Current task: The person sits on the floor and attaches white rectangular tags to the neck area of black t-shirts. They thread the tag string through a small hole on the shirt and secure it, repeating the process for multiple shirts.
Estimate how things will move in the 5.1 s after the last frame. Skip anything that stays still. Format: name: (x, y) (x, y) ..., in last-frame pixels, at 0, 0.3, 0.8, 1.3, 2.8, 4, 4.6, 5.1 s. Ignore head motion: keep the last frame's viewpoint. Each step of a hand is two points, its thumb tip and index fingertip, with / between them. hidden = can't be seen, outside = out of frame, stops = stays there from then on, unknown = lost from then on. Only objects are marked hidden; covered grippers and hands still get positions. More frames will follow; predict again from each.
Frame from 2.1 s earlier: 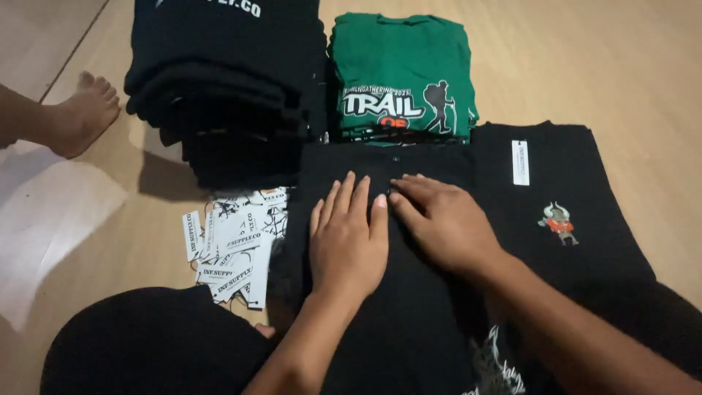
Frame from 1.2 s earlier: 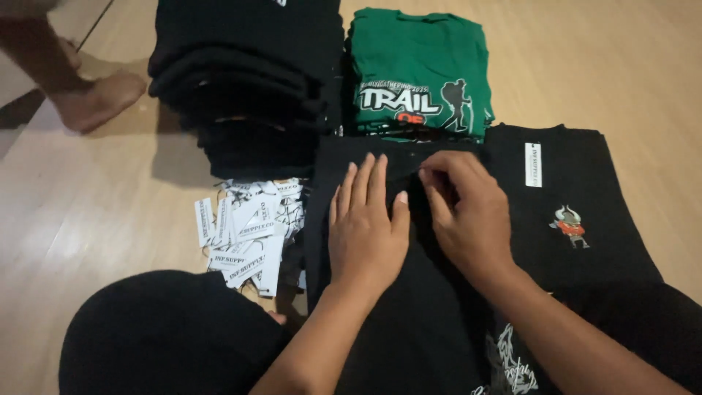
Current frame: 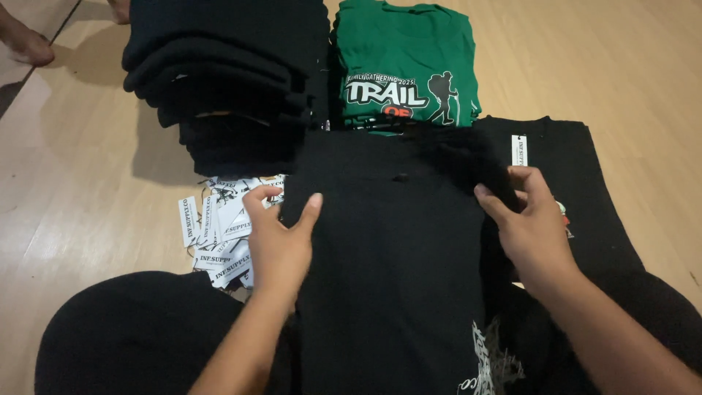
left hand: (314, 202)/(276, 194) (334, 201)/(313, 195) (353, 221)/(321, 181) (346, 224)/(286, 203) (398, 190)/(401, 182) (330, 156)/(328, 150) (273, 228)/(270, 226) (260, 196)/(259, 203)
right hand: (471, 194)/(489, 174) (471, 196)/(467, 195) (467, 211)/(501, 174) (487, 251)/(475, 245) (411, 177)/(416, 185) (404, 172)/(411, 189) (428, 151)/(417, 186) (430, 150)/(420, 188)

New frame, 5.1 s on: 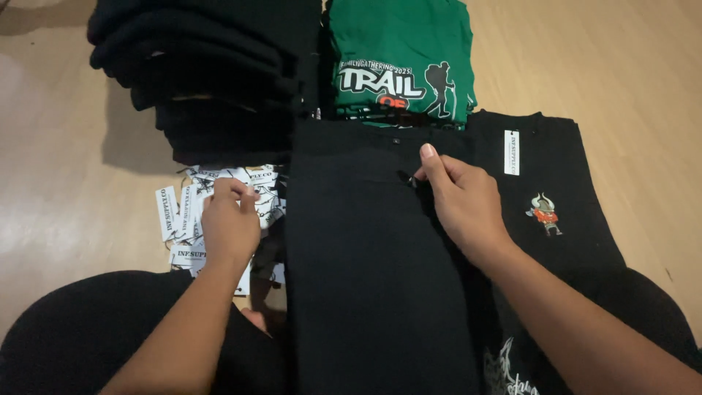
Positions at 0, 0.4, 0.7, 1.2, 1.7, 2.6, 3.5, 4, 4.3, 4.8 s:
black t-shirt with white star graphic: (389, 291) (391, 293) (404, 305) (404, 304) (401, 302) (407, 301) (402, 302) stops
white rectangular hang tag: hidden (280, 272) (268, 265) (275, 239) (296, 288) (378, 268) (375, 262) stops
left hand: (248, 191)/(246, 199) (283, 166)/(278, 167) (398, 194)/(394, 194) (396, 190)/(393, 193) (373, 209)/(366, 212) (411, 187)/(411, 181) (416, 190)/(410, 183) (399, 184)/(404, 183) (406, 180)/(411, 180) (412, 193)/(412, 189)
right hand: (432, 148)/(418, 186) (418, 157)/(417, 187) (410, 188)/(398, 144) (415, 190)/(408, 177) (445, 194)/(445, 195) (432, 190)/(432, 190) (444, 169)/(437, 183) (451, 171)/(441, 180) (445, 169)/(439, 178) (441, 168)/(439, 170)

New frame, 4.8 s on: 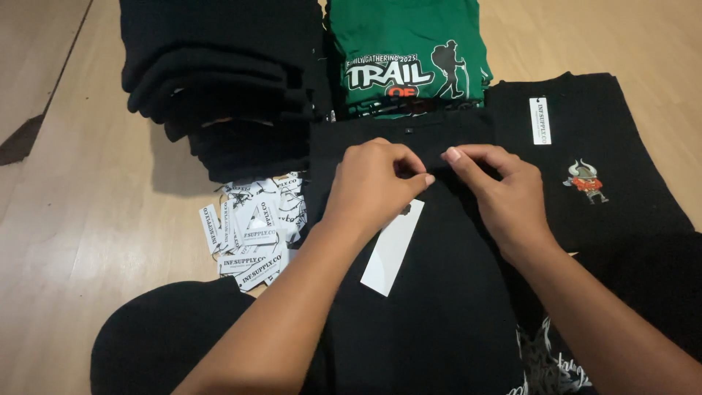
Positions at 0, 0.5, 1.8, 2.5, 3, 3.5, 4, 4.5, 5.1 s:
white rectangular hang tag: (393, 248) (402, 187) (432, 226) (433, 224) (430, 222) (449, 219) (437, 214) (438, 218) (429, 225)
left hand: (423, 177)/(423, 173) (459, 196)/(419, 168) (414, 186)/(413, 163) (412, 185)/(417, 167) (414, 187)/(419, 167) (422, 174)/(418, 166) (411, 175)/(416, 171) (410, 169)/(419, 169) (422, 173)/(422, 178)
right hand: (451, 149)/(451, 151) (469, 142)/(461, 143) (464, 176)/(467, 181) (438, 185)/(441, 180) (430, 179)/(438, 182) (429, 168)/(440, 174) (433, 168)/(440, 171) (434, 167)/(437, 173) (447, 194)/(438, 183)

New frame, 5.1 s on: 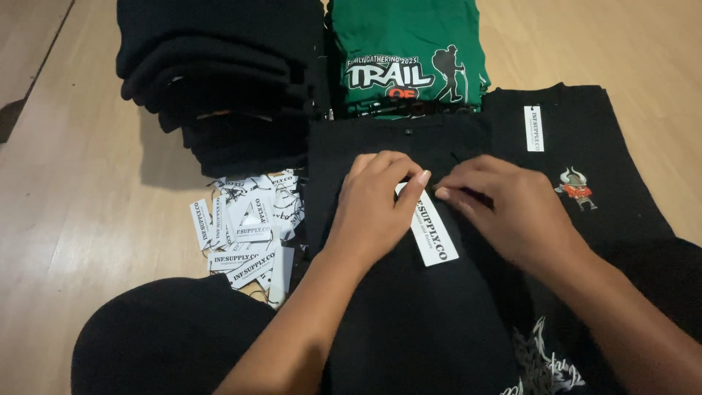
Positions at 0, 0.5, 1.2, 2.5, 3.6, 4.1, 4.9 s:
white rectangular hang tag: (431, 226) (416, 227) (415, 227) (414, 222) stops
left hand: (424, 174)/(423, 180) (414, 180)/(422, 176) (413, 179)/(423, 180) (420, 182)/(419, 181) (375, 159)/(380, 150) (352, 174)/(348, 165) (334, 175)/(304, 180)
right hand: (448, 196)/(439, 184) (430, 216)/(452, 213) (436, 244)/(504, 197) (433, 211)/(436, 188) (477, 161)/(462, 147) (481, 162)/(470, 148) (491, 160)/(506, 154)

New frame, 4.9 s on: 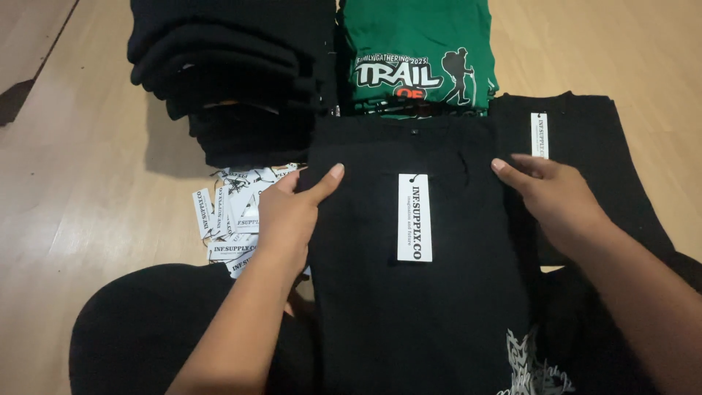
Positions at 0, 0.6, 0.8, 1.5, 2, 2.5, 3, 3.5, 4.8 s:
black t-shirt with white star graphic: (422, 283) (425, 273) (424, 275) (421, 273) (420, 273) (420, 273) (423, 273) (429, 269) (495, 220)
white rectangular hang tag: (415, 217) (416, 210) (416, 210) (411, 202) (412, 201) (412, 201) (413, 198) (414, 200) (468, 136)
left hand: (340, 170)/(309, 173) (335, 151)/(323, 141) (338, 158)/(319, 145) (332, 191)/(309, 175) (392, 172)/(386, 150) (343, 187)/(311, 181) (333, 178)/(309, 184) (339, 166)/(321, 152) (395, 122)/(391, 109)
right hand: (496, 164)/(511, 158) (522, 147)/(530, 137) (520, 164)/(536, 155) (519, 196)/(543, 200) (454, 176)/(447, 156) (497, 170)/(503, 157) (515, 180)/(532, 164) (526, 171)/(530, 145) (594, 141)/(603, 119)

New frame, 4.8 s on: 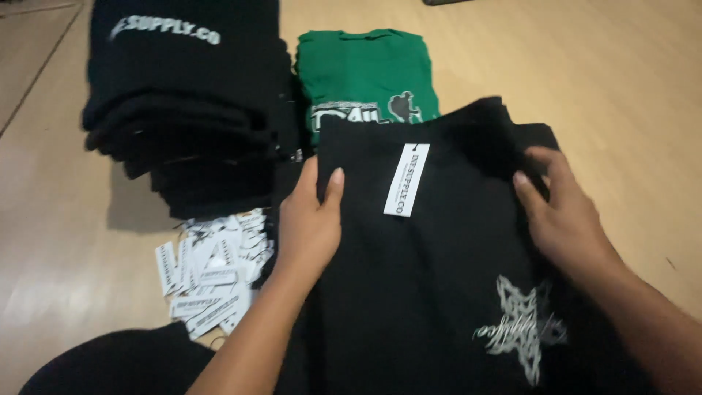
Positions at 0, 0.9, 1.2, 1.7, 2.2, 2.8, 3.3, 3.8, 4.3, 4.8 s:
black t-shirt with white star graphic: (439, 258) (546, 209) (535, 209) (522, 205) stops
white rectangular hang tag: (407, 180) (503, 163) (498, 166) stops
left hand: (337, 173)/(336, 159) (452, 175)/(460, 150) (461, 186)/(455, 157) (522, 196)/(482, 167) (521, 181)/(489, 142) (371, 238)/(368, 209) (333, 257)/(332, 224) (271, 265)/(263, 265) (259, 245)/(254, 254) (241, 207)/(241, 207)
right hand: (520, 176)/(527, 155) (583, 148)/(585, 136) (574, 160)/(586, 135) (527, 180)/(532, 158) (546, 168)/(548, 157) (391, 245)/(377, 216) (381, 248)/(373, 227) (387, 247)/(370, 236) stops

